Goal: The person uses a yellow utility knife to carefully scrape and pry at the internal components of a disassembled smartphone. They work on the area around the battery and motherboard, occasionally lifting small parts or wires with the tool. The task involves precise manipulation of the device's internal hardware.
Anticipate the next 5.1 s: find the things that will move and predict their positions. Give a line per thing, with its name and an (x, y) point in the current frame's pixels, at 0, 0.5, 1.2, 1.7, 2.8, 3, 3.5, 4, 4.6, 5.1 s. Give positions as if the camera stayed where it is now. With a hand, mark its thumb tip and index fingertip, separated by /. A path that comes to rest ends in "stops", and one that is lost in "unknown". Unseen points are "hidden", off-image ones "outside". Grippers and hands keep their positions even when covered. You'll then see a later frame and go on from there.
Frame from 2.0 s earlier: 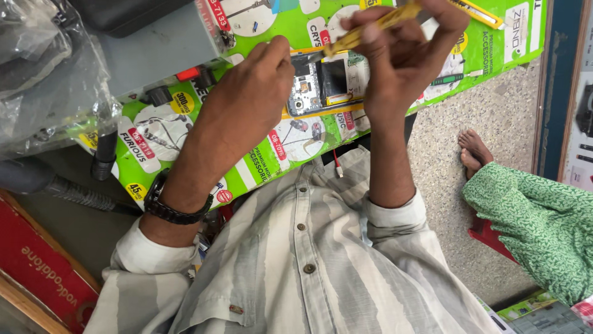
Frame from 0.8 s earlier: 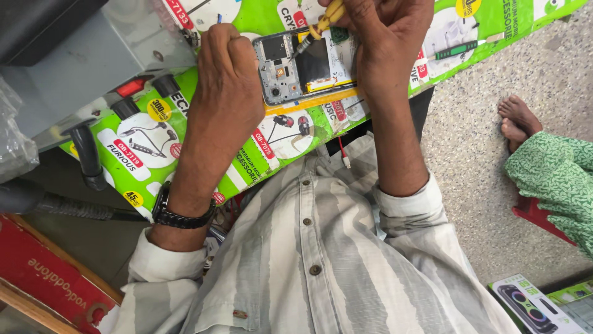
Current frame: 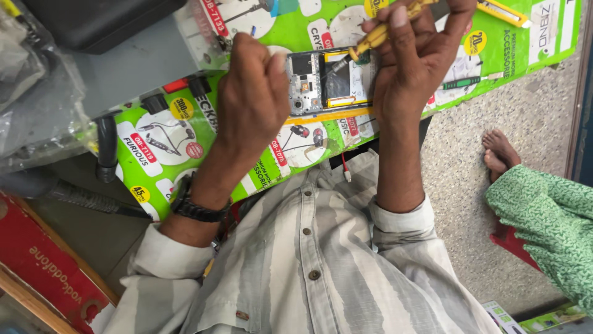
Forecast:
yellow precision screwdriver: (380, 33) outside outside outside (503, 38) (485, 35) (491, 33) outside outside outside
opened smartphone with exposed battery: (337, 81) (337, 81) (340, 73) (344, 73) (346, 91) (346, 92) (344, 91) (334, 85) stops
left hand: (278, 49)/(270, 46) (326, 91)/(310, 15) (318, 120)/(314, 13) (314, 122)/(317, 53) (306, 136)/(313, 91) (305, 138)/(313, 91) (314, 129)/(312, 78) (310, 44)/(309, 27) (302, 42)/(311, 28) (290, 35)/outside
right hand: (403, 12)/outside outside outside outside (532, 29)/(589, 40) (503, 26)/(560, 35) (519, 17)/(573, 22) outside outside outside

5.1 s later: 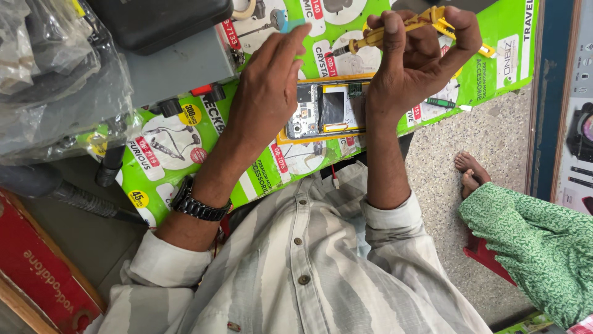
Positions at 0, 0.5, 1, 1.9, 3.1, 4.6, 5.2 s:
yellow precision screwdriver: (383, 34) (374, 31) (397, 85) (371, 98) (370, 95) (345, 135) (347, 139)
left hand: (296, 62)/(306, 21) (288, 68)/(305, 35) (296, 141)/(313, 75) (295, 138)/(307, 78) stops
right hand: (391, 19)/(450, 12) (378, 16)/(430, 6) (415, 79)/(458, 64) (387, 91)/(418, 68) (384, 90)/(416, 69) (346, 145)/(365, 136) (346, 143)/(370, 144)

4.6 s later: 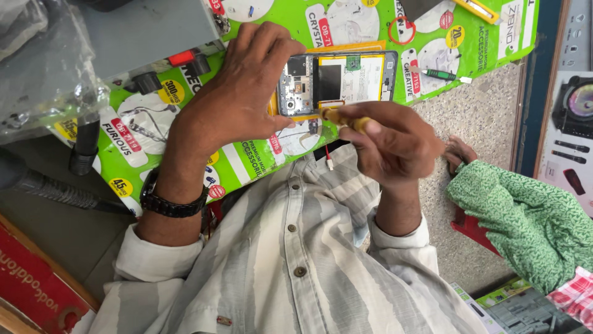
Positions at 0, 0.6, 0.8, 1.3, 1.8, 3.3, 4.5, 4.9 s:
yellow precision screwdriver: (345, 119) (347, 123) (347, 116) (336, 121) (345, 117) (337, 132) (382, 80) outside
left hand: (284, 119)/(299, 50) (285, 121)/(300, 51) (284, 122)/(298, 51) (284, 123)/(298, 50) (285, 121)/(298, 48) (285, 122)/(296, 53) (285, 122)/(289, 44) (286, 123)/(285, 44)
right hand: (345, 130)/(368, 120) (345, 127)/(373, 129) (345, 123)/(366, 117) (340, 132)/(366, 127) (340, 126)/(377, 122) (323, 139)/(351, 135) (342, 76)/(438, 66) outside

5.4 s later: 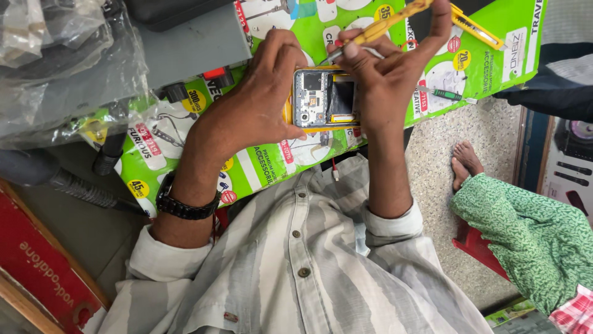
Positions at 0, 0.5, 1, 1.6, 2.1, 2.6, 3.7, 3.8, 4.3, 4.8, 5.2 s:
yellow precision screwdriver: (376, 31) (359, 35) (358, 36) (344, 55) (315, 67) (319, 60) (313, 67) (321, 54) (314, 69) (497, 73) (470, 60)
opened smartphone with exposed battery: (346, 97) (335, 99) (334, 98) (346, 96) (334, 101) (330, 98) (353, 100) (355, 99) (359, 97) (353, 97) (352, 101)
left hand: (303, 137)/(305, 67) (304, 136)/(300, 70) (306, 138)/(300, 67) (303, 137)/(299, 66) (302, 138)/(299, 65) (301, 134)/(300, 57) (299, 132)/(310, 52) (302, 134)/(310, 48) (301, 131)/(323, 55) (301, 130)/(310, 62) (296, 130)/(312, 62)
right hand: (348, 41)/outside (329, 53)/(420, 3) (328, 54)/(417, 12) (315, 74)/(365, 44) (309, 72)/(340, 51) (302, 74)/(327, 45) (309, 82)/(325, 57) (323, 74)/(336, 42) (309, 91)/(331, 57) (484, 62)/(551, 89) (454, 54)/(530, 64)

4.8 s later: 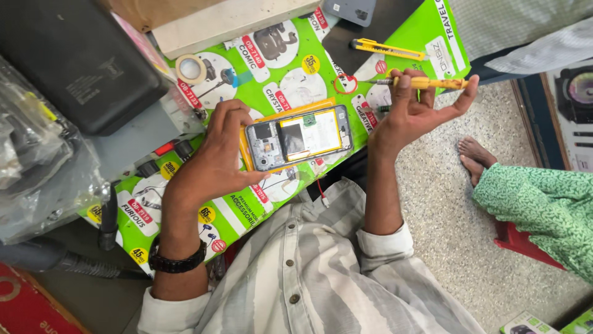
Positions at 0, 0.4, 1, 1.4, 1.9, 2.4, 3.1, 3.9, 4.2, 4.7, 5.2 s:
yellow precision screwdriver: (419, 83) (392, 80) (336, 114) (299, 125) (294, 126) (293, 126) (291, 127) (296, 129) (282, 155) (262, 166) (269, 179)
opened smartphone with exposed battery: (298, 138) (300, 141) (295, 137) (290, 134) stops
right hand: (403, 78)/(473, 82) (378, 78)/(443, 67) (320, 121)/(382, 92) (283, 137)/(330, 102) (278, 137)/(322, 104) (278, 137)/(321, 104) (277, 137)/(323, 103) (281, 139)/(327, 108) (269, 160)/(298, 147) (263, 174)/(265, 164) (271, 191)/(289, 183)

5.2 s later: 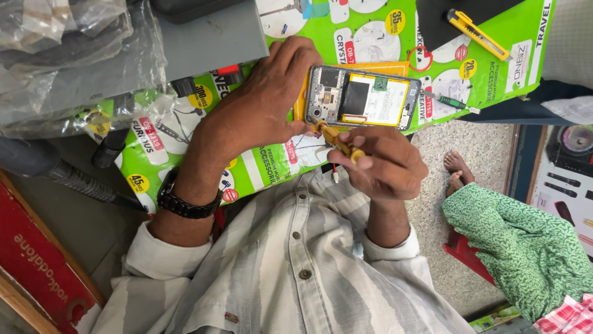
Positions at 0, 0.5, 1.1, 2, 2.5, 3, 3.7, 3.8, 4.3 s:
yellow precision screwdriver: (337, 141) (339, 124) (354, 93) (343, 123) (346, 132) (341, 127) (342, 131) (345, 142) (339, 122)
opened smartphone with exposed battery: (363, 98) (361, 97) (356, 100) (365, 96) (371, 98) (364, 96) (364, 84) stops
left hand: (307, 132)/(318, 65) (309, 133)/(316, 64) (308, 129)/(317, 65) (311, 130)/(319, 63) (312, 128)/(326, 59) (321, 133)/(335, 58) (319, 126)/(328, 55) (323, 123)/(328, 55) (319, 132)/(327, 57)
right hand: (331, 155)/(364, 155) (347, 138)/(366, 128) (324, 112)/(397, 71) (323, 132)/(372, 115) (328, 131)/(371, 131) (325, 129)/(365, 125) (330, 138)/(367, 137) (332, 135)/(360, 137) (315, 132)/(370, 117)

